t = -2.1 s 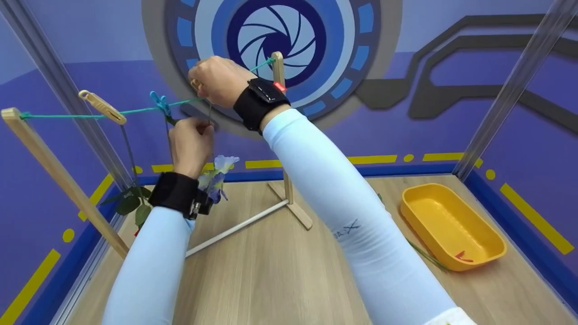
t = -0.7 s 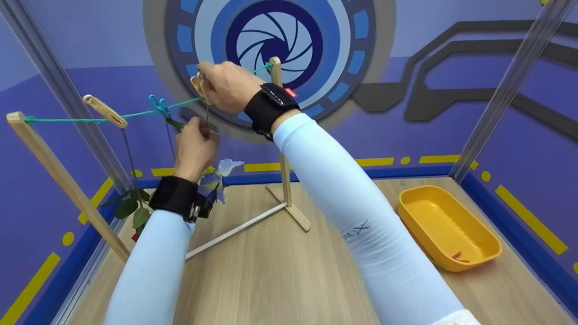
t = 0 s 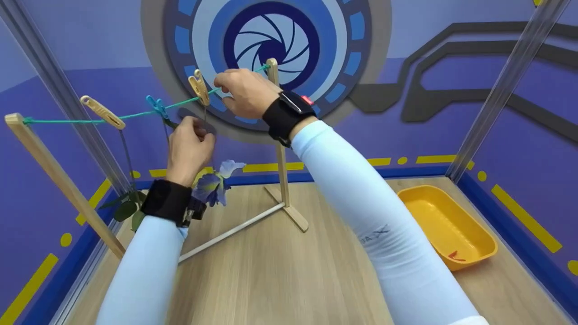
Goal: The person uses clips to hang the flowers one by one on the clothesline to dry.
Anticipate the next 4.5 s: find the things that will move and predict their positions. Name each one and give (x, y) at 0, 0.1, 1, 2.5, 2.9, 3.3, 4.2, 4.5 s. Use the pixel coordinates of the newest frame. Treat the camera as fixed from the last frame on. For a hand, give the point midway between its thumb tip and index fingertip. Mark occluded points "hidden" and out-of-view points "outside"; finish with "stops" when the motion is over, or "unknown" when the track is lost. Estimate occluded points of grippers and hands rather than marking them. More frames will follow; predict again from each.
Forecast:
left hand: (211, 131) (210, 130) (263, 176) (336, 244) (345, 247) (352, 248) (360, 253) (360, 253)
right hand: (224, 98) (230, 102) (388, 190) (433, 236) (444, 233) (448, 234) (454, 259) (451, 257)

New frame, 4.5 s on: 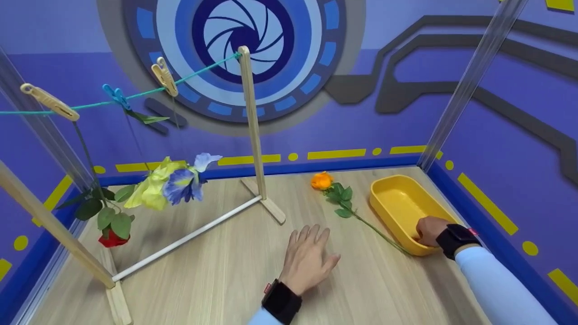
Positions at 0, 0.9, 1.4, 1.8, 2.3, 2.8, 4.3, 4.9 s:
red clothespin: hidden (412, 214) (403, 211) (372, 228) (351, 233) (348, 230) (346, 231) (358, 229)
left hand: (337, 244) (335, 243) (338, 238) (350, 231) (354, 238) (350, 236) (350, 237) (359, 235)
right hand: (422, 244) (414, 222) (404, 216) (378, 230) (357, 232) (355, 229) (354, 231) (366, 232)

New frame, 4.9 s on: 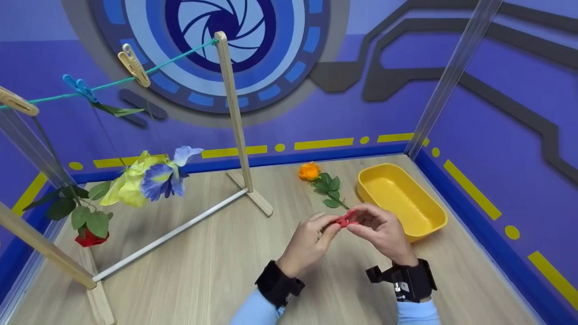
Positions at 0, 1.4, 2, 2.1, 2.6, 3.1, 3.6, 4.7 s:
red clothespin: (344, 219) (365, 211) (365, 211) (365, 211) (361, 211) (358, 212) stops
orange rose: (331, 192) (331, 194) (323, 206) (322, 208) (313, 220) (290, 227) (253, 233) (243, 241)
left hand: (345, 225) (341, 208) (338, 215) (338, 216) (332, 224) (308, 232) (271, 231) (262, 238)
right hand: (352, 222) (370, 214) (370, 214) (370, 214) (366, 215) (363, 216) stops

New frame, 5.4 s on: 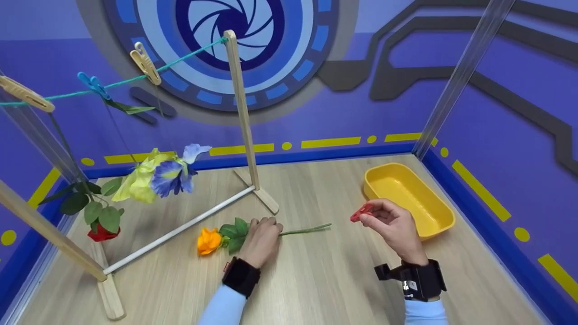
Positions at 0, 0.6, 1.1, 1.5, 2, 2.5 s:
orange rose: (250, 237) (250, 240) (251, 246) (247, 242) (245, 222) hidden
left hand: (280, 237) (280, 241) (281, 240) (278, 228) (272, 210) unknown

